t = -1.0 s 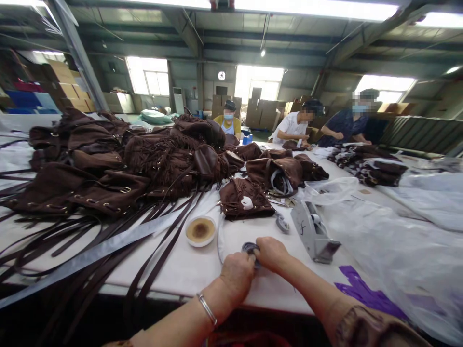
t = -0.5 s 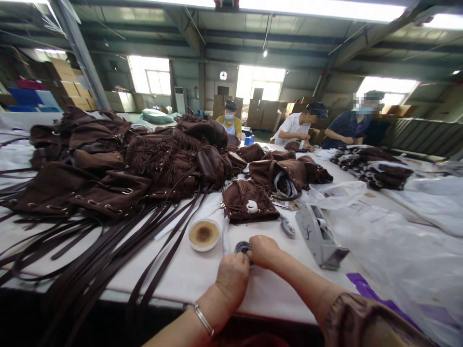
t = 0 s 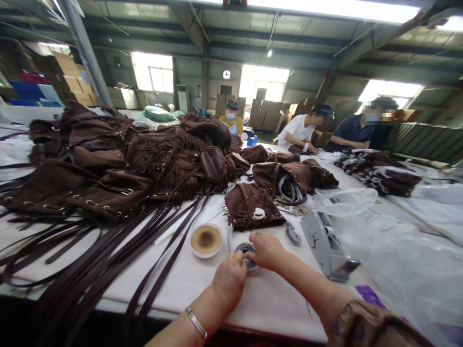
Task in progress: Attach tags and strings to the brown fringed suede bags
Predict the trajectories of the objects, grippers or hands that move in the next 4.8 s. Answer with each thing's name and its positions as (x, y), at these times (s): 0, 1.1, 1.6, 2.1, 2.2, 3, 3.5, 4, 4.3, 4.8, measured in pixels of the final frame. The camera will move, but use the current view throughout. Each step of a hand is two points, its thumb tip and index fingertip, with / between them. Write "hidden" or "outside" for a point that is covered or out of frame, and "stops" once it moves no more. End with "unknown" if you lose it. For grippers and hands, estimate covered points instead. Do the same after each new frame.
coiled strap wrapped in white paper: (247, 254) (256, 262) (256, 262) (256, 262) (257, 256) (254, 245) (258, 249) (259, 250) (262, 258) (264, 274)
small brown cardboard strip: hidden hidden hidden (283, 216) (284, 236) (261, 256) (253, 248) (245, 249) (249, 252) (262, 261)
left hand: (242, 265)/(244, 264) (250, 275)/(255, 275) unknown
right hand: (247, 252)/(251, 246) (298, 226)/(293, 229) unknown

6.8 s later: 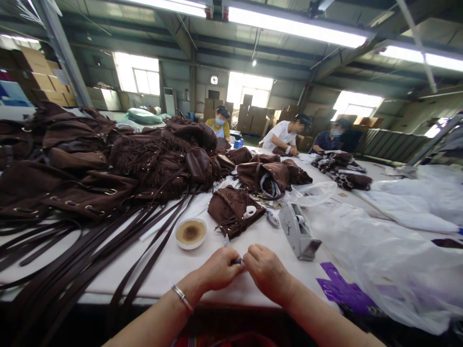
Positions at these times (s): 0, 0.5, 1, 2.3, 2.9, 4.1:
coiled strap wrapped in white paper: (239, 261) (244, 257) (248, 253) (248, 251) (245, 249) (235, 239)
right hand: (247, 260)/(248, 268) (251, 267)/(242, 257) (318, 221)/(316, 229) (254, 257)/(257, 270) (248, 255)/(255, 266) (236, 246)/(235, 253)

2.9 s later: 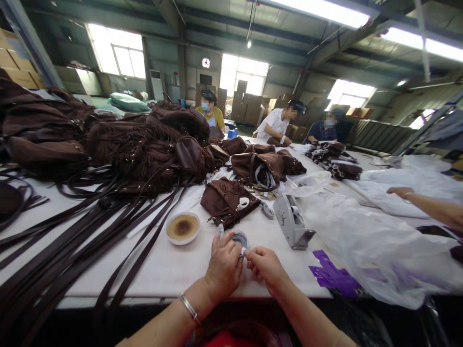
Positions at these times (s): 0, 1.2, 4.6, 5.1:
brown fringed suede bag: (228, 201) (228, 201) (249, 178) (252, 190)
coiled strap wrapped in white paper: (239, 243) (230, 235) (293, 193) hidden
left hand: (240, 258)/(243, 258) (226, 240)/(232, 241) (239, 174)/(239, 168) (261, 178)/(262, 182)
right hand: (243, 249)/(250, 260) (230, 242)/(229, 249) unknown

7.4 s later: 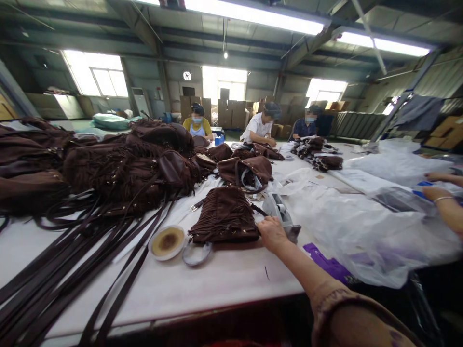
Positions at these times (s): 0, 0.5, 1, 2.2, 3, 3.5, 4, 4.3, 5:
brown strap with metal clasp: (260, 212) (251, 243) (259, 259) (224, 271) (230, 275) (227, 277) (226, 279) (231, 271) (237, 269)
right hand: (263, 232)/(259, 233) (254, 251)/(248, 240) (261, 266)/(255, 246) (236, 276)/(233, 278) (239, 279)/(236, 273) (238, 279)/(235, 273) (239, 281)/(236, 273) (238, 275)/(238, 276) (237, 274)/(235, 271)

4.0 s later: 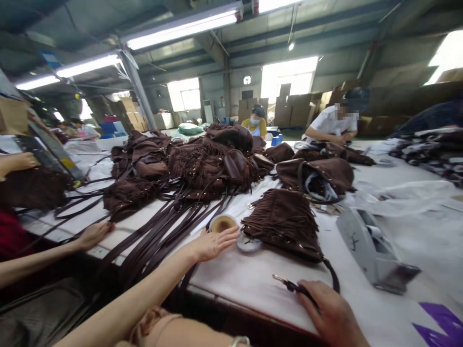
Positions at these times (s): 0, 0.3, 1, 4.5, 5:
brown strap with metal clasp: (294, 287) (295, 281) (300, 279) hidden hidden
left hand: (227, 229)/(242, 231) (217, 223)/(226, 219) (283, 279)/(284, 262) unknown

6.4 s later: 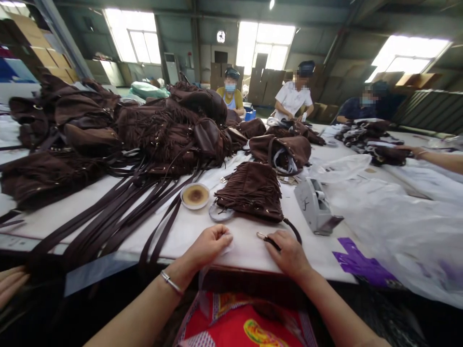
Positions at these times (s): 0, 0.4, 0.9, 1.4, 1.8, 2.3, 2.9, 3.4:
brown strap with metal clasp: (269, 240) (267, 240) (268, 238) (264, 240) (263, 243) (268, 241) (262, 244) (261, 251)
translucent white wrapping strip: (205, 289) (208, 285) (209, 284) (211, 285) (214, 281) (215, 282) (219, 283) (232, 275)
left hand: (234, 239)/(230, 241) (240, 240)/(234, 245) (243, 242)/(242, 247) (246, 247)/(244, 252) (248, 246)/(245, 252) (249, 247)/(247, 253) (252, 251)/(255, 253) (251, 250)/(247, 262)
right hand: (268, 242)/(265, 241) (266, 242)/(266, 243) (265, 241)/(259, 238) (264, 244)/(259, 245) (264, 247)/(264, 253) (269, 242)/(262, 243) (263, 245)/(264, 252) (269, 253)/(267, 255)

